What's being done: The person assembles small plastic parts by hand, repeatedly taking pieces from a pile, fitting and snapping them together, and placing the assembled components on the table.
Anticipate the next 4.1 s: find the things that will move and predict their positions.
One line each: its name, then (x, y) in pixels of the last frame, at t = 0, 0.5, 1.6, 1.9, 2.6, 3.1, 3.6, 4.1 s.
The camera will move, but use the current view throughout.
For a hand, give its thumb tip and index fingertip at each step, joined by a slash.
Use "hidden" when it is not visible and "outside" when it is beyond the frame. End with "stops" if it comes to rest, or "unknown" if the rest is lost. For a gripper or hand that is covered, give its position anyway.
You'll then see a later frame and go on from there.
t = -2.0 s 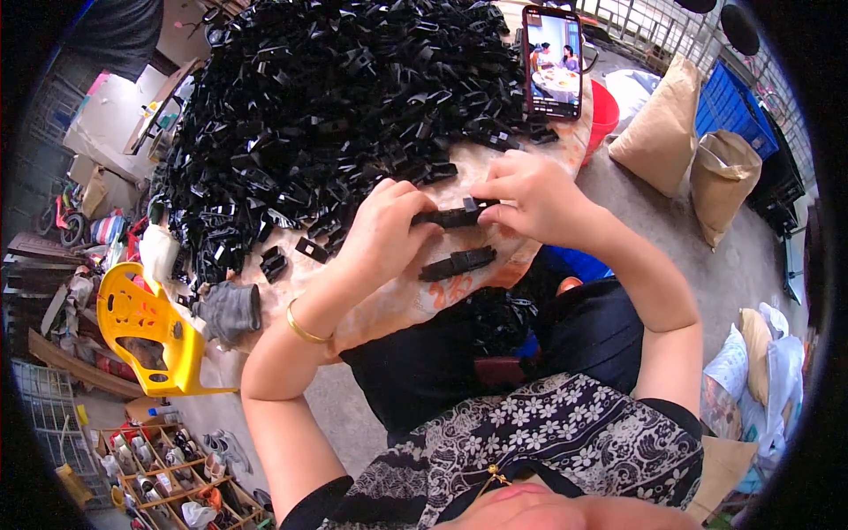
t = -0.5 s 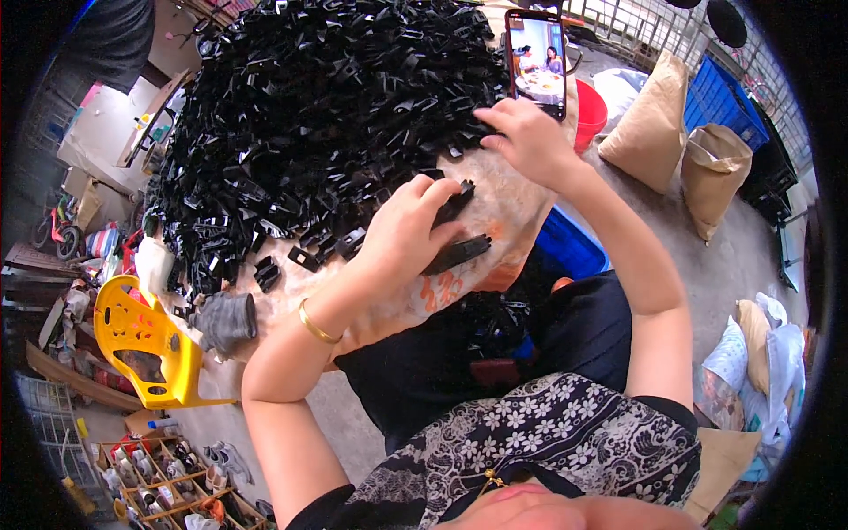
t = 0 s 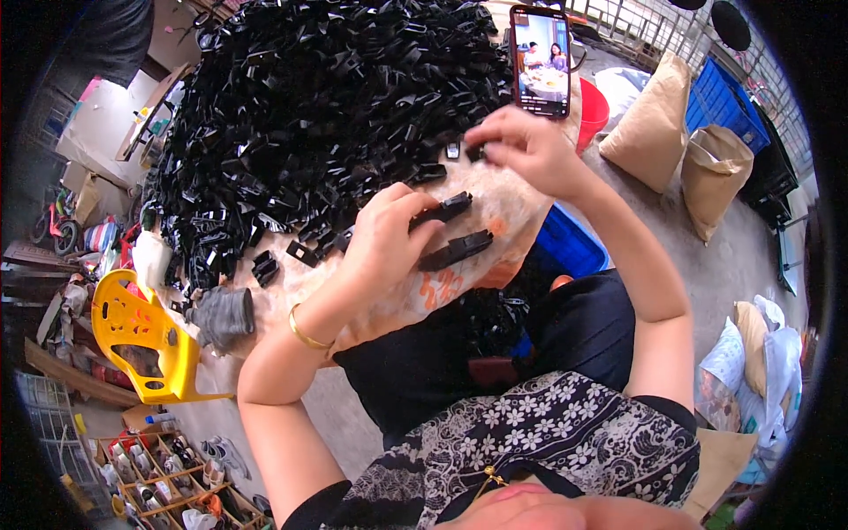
black plastic clip: (444, 209) (438, 212) (429, 165) (426, 153) (426, 153) (451, 214) (447, 212) (445, 237)
left hand: (434, 223)/(432, 203) (426, 227)/(424, 206) (441, 203)/(446, 178) (403, 182)/(397, 166) (431, 229)/(413, 215) (438, 222)/(444, 204) (429, 226)/(421, 212) (439, 250)/(433, 225)
right hand: (489, 155)/(470, 146) (474, 204)/(462, 184) (453, 125)/(453, 119) (450, 118)/(449, 110) (482, 157)/(483, 136) (474, 171)/(459, 138) (489, 209)/(480, 188) (473, 232)/(467, 215)

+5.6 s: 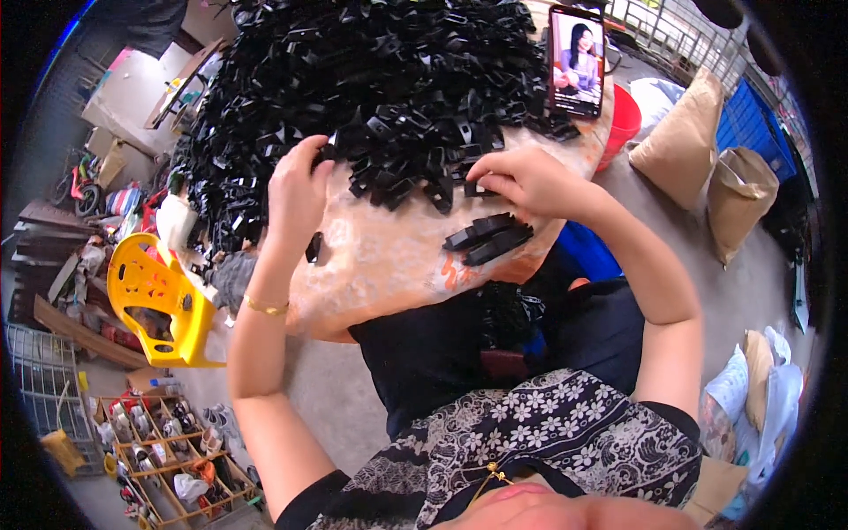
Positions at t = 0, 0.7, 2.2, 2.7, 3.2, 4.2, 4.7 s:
black plastic clip: (322, 154) (439, 222) (483, 255) hidden hidden hidden hidden
left hand: (336, 166)/(333, 145) (422, 239)/(417, 215) (417, 244)/(402, 197) (412, 170)/(377, 138) (245, 145)/(235, 172) (326, 109)/(300, 101) (404, 250)/(378, 198)
right hand: (484, 182)/(476, 175) (499, 228)/(491, 210) (518, 260)/(505, 239) (460, 191)/(442, 164) (451, 202)/(434, 166) (475, 167)/(480, 161) (481, 226)/(471, 206)

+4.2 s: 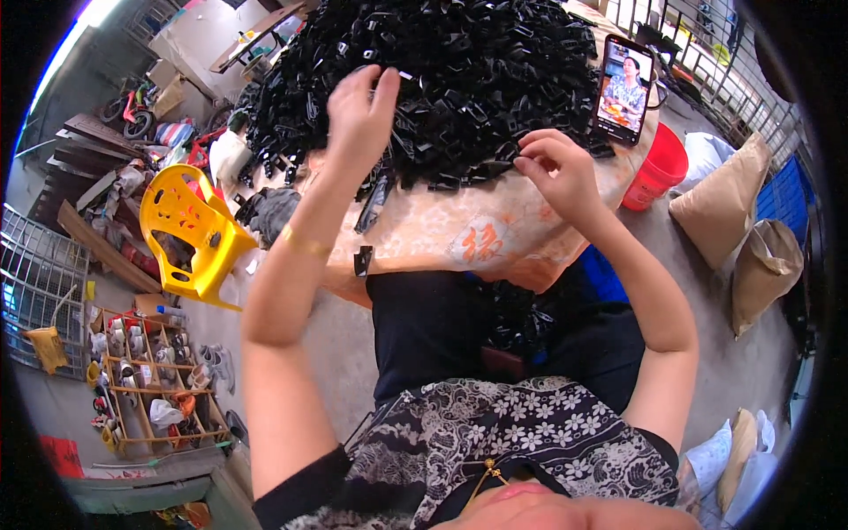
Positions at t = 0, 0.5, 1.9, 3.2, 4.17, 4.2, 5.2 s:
black plastic clip: hidden hidden (483, 236) hidden (425, 250) (427, 249) (442, 234)
left hand: (394, 83)/(372, 72) (436, 225)/(424, 174) (475, 256)/(478, 222) (456, 238)/(447, 218) (407, 255)/(413, 234) (411, 256)/(418, 234) (441, 250)/(432, 236)
right hand: (516, 163)/(522, 159) (511, 219)/(506, 199) (522, 219)/(521, 202) (484, 245)/(478, 227) (447, 218)/(437, 204) (456, 220)/(446, 205) (468, 239)/(458, 220)

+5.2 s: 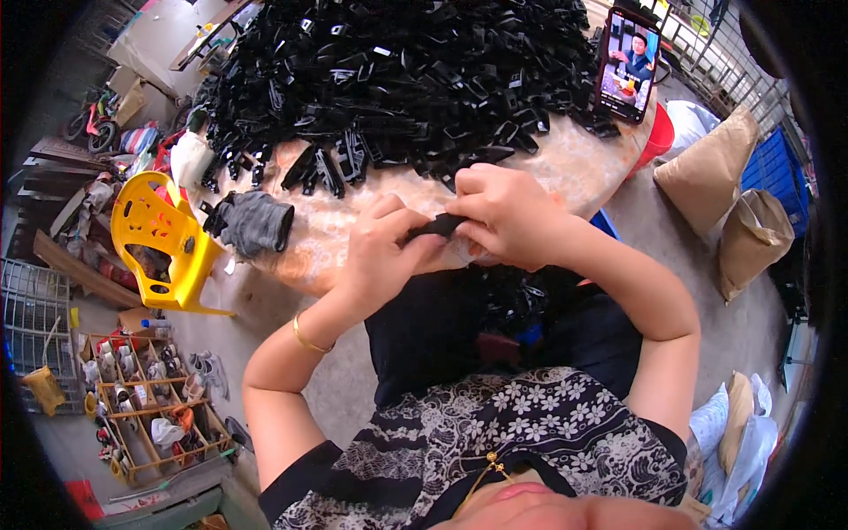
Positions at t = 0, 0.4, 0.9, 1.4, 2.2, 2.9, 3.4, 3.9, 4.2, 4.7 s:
black plastic clip: (435, 228) (466, 263) hidden hidden hidden hidden hidden hidden hidden hidden
black plastic clip: hidden hidden (365, 197) (448, 201) (444, 216) (462, 246) (462, 246) (462, 246) (462, 246) hidden
black plastic clip: hidden hidden hidden hidden hidden (370, 204) (435, 215) (488, 209) (483, 209) (497, 239)
small black plastic cap: hidden hidden (452, 198) (486, 191) hidden hidden hidden hidden hidden hidden
small black plastic cap: hidden hidden hidden hidden hidden (503, 151) (519, 174) (534, 197) (522, 203) hidden
left hand: (434, 245)/(423, 230) (336, 186)/(349, 167) (350, 209)/(368, 187) (438, 181)/(440, 174) (443, 231)/(432, 216) (380, 222)/(369, 192) (416, 225)/(422, 203) (470, 216)/(474, 196) (468, 214)/(466, 197) (439, 167)/(441, 144)
right hand: (464, 232)/(452, 212) (472, 208)/(462, 182) (464, 200)/(455, 184) (500, 194)/(502, 180) (471, 223)/(476, 208) (508, 164)/(493, 143) (521, 214)/(500, 193) (533, 216)/(533, 187) (520, 219)/(522, 195) (482, 194)/(476, 171)

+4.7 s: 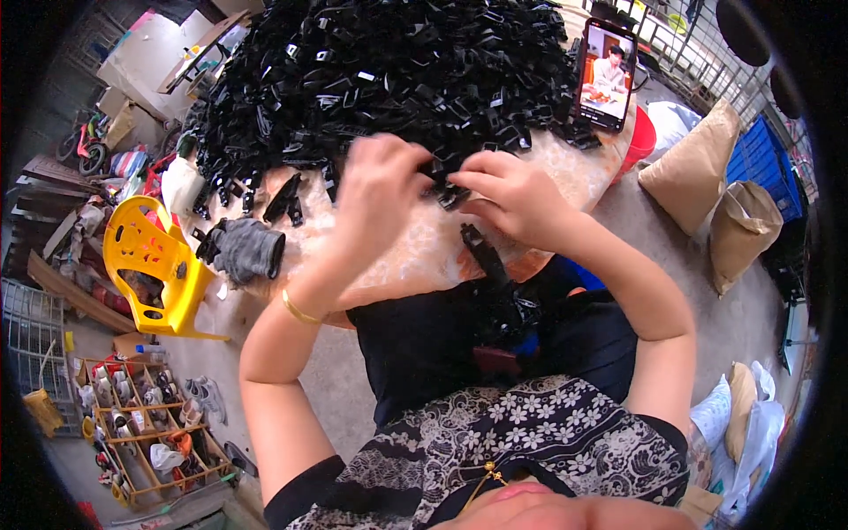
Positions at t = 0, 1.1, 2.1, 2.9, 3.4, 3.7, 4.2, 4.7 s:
black plastic clip: (432, 172) (446, 232) hidden hidden hidden hidden hidden hidden
black plastic clip: hidden hidden (358, 174) (440, 230) (465, 260) (465, 260) (465, 260) hidden
black plastic clip: hidden hidden hidden hidden hidden (389, 188) (447, 241) (456, 216)
small black plastic cap: hidden hidden hidden hidden hidden (502, 166) (496, 202) (504, 197)
left hand: (423, 187)/(424, 165) (431, 245)/(426, 228) (369, 189)/(359, 167) (441, 240)/(435, 226) (360, 152)/(365, 126) (381, 186)/(390, 168) (399, 201)/(437, 192) (437, 231)/(444, 212)
right hand: (466, 212)/(460, 189) (495, 230)/(489, 210) (483, 213)/(462, 182) (474, 236)/(465, 219) (495, 178)/(498, 159) (511, 174)/(504, 161) (506, 200)/(501, 188) (511, 205)/(498, 186)

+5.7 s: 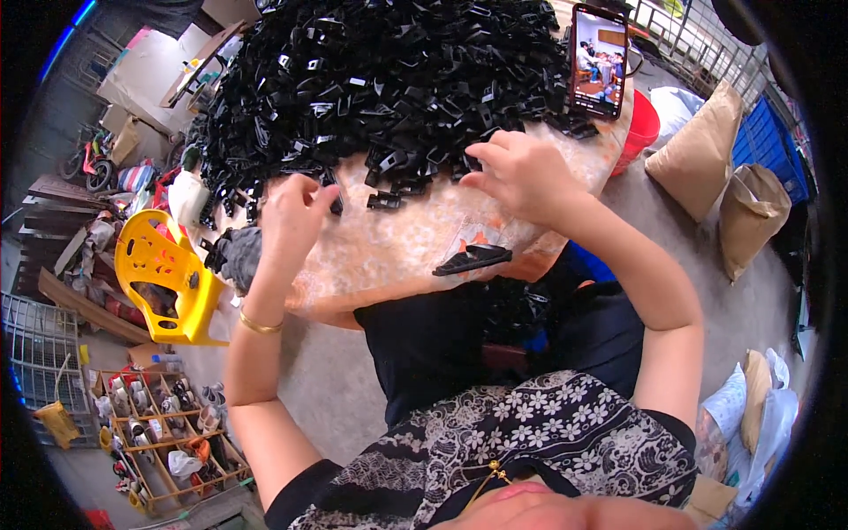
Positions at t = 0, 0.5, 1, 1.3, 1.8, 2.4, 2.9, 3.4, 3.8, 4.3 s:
black plastic clip: (331, 193) (443, 226) (461, 223) (463, 223) (476, 241) stops
black plastic clip: hidden hidden hidden hidden hidden (339, 177) (382, 141) (453, 217) (454, 213) (474, 231)
small black plastic cap: hidden hidden hidden hidden hidden (479, 165) (495, 186) (487, 201) hidden hidden
left hand: (333, 191)/(320, 191) (418, 232)/(411, 220) (444, 238)/(439, 225) (447, 239)/(443, 227) (408, 216)/(412, 200) (348, 184)/(334, 150) (379, 148)/(366, 124) (437, 228)/(434, 213) (443, 223)/(440, 208) (302, 231)/(311, 211)
right hand: (472, 180)/(477, 158) (482, 196)/(473, 174) (513, 222)/(503, 203) (511, 226)/(500, 206) (502, 183)/(495, 162) (491, 174)/(477, 159) (508, 194)/(500, 175) (500, 212)/(488, 194) (481, 218)/(474, 204) (473, 176)/(454, 158)

